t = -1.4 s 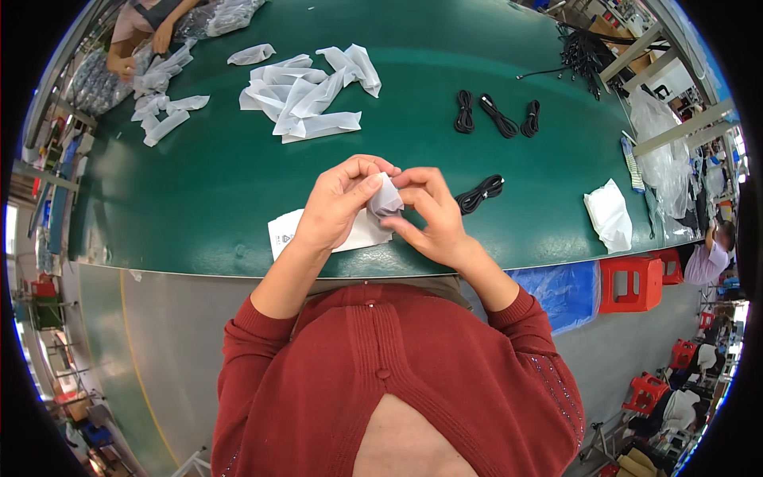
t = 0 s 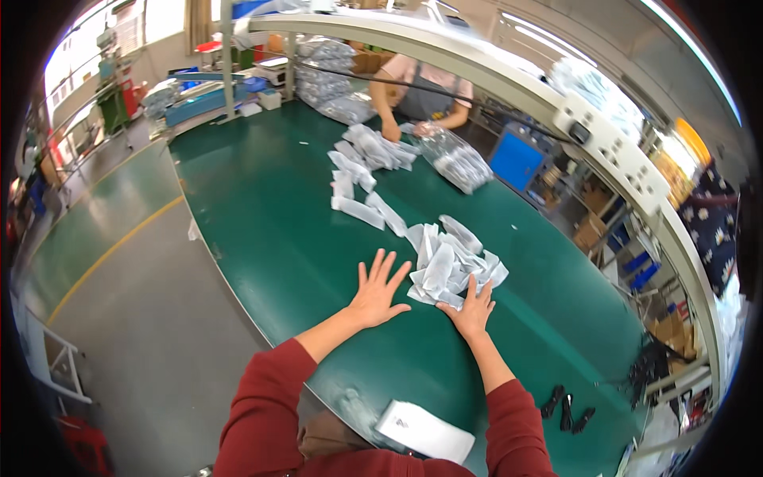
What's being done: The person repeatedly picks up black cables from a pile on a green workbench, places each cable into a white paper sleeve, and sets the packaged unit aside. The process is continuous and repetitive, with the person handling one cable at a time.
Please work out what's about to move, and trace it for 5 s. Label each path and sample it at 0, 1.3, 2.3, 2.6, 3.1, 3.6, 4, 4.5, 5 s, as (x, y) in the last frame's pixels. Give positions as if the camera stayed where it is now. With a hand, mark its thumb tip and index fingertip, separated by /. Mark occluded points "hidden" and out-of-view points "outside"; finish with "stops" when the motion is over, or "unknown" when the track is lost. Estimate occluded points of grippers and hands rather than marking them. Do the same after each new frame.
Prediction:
coiled black cable: (552, 402) (552, 402) (490, 435) (488, 442) (477, 453) (468, 458) (462, 469) (482, 461) hidden
coiled black cable: (568, 411) (568, 411) (534, 454) outside outside outside outside outside (508, 448)
coiled black cable: (583, 420) (583, 420) (531, 417) stops
pile of sleeved cables: (451, 262) (428, 208) stops
white paper sleeve: hidden hidden hidden (427, 429) (427, 429) (430, 431) (443, 438) (452, 462) (480, 341)
left hand: (406, 307)/(407, 263) (361, 266)/(356, 247) (441, 425)/(451, 415) (443, 441)/(445, 433) (440, 436)/(441, 432) (438, 430)/(439, 428) (446, 445)/(448, 445) (465, 439)/(463, 437) (458, 409)/(470, 397)
right hand: (437, 306)/(475, 274) (525, 340)/(538, 332) (490, 435)/(508, 425) (483, 445)/(495, 439) (467, 455)/(482, 450) (458, 461)/(470, 453) (461, 456)/(452, 452) (459, 457)/(484, 445) (487, 445)/(502, 436)

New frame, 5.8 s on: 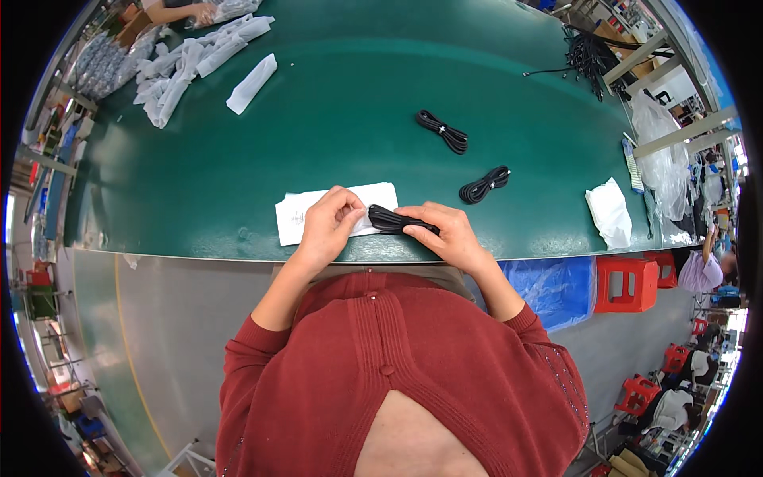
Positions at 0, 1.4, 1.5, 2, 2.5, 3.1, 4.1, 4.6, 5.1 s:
coiled black cable: (442, 131) (440, 128) (437, 130) (403, 197) (404, 223) hidden hidden hidden hidden
coiled black cable: (484, 185) (484, 185) (484, 185) (484, 185) (484, 185) (484, 185) (405, 218) (395, 226) (409, 228)
white paper sleeve: (334, 213) (282, 98) (282, 87) stops
white paper sleeve: hidden (342, 212) (342, 212) (336, 211) (339, 206) (313, 136) (263, 104) stops
left hand: (361, 213)/(357, 210) (290, 116)/(280, 97) (350, 185)/(348, 169) (359, 206)/(356, 204) (368, 217)/(366, 213) (270, 107)/(279, 104) (360, 207)/(357, 206) (362, 208)/(360, 206) (372, 219)/(369, 217)
right hand: (406, 226)/(400, 209) (444, 143)/(451, 124) (442, 145)/(448, 132) (428, 205)/(419, 193) (410, 213)/(398, 212) (427, 177)/(429, 160) (419, 231)/(408, 203) (420, 237)/(398, 221) (405, 228)/(401, 216)

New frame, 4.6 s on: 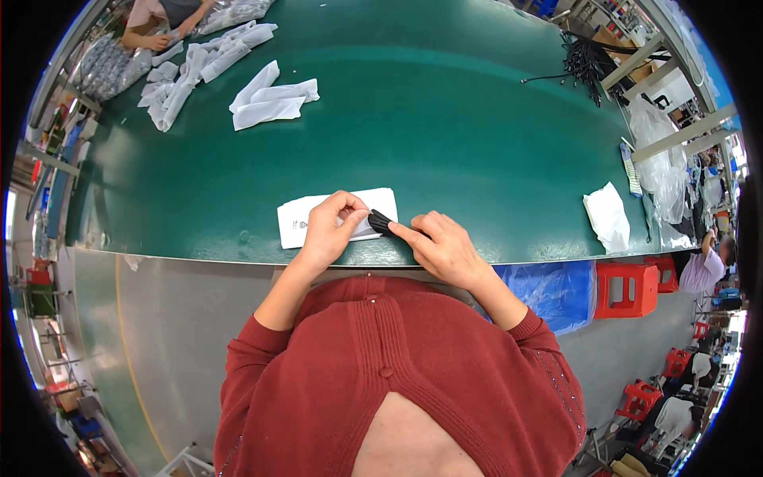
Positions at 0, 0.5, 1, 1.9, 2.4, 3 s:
white paper sleeve: (335, 217) (339, 215) (315, 142) hidden hidden hidden
left hand: (362, 212)/(360, 210) (372, 223)/(368, 221) (275, 95)/(293, 93) (263, 81)/(260, 61) (254, 92)/(242, 75) (229, 225)/(225, 200)
right hand: (419, 241)/(397, 225) (404, 232)/(400, 221) (423, 186)/(420, 174) (418, 170)/(419, 168) (414, 158)/(415, 158) (398, 162)/(395, 164)

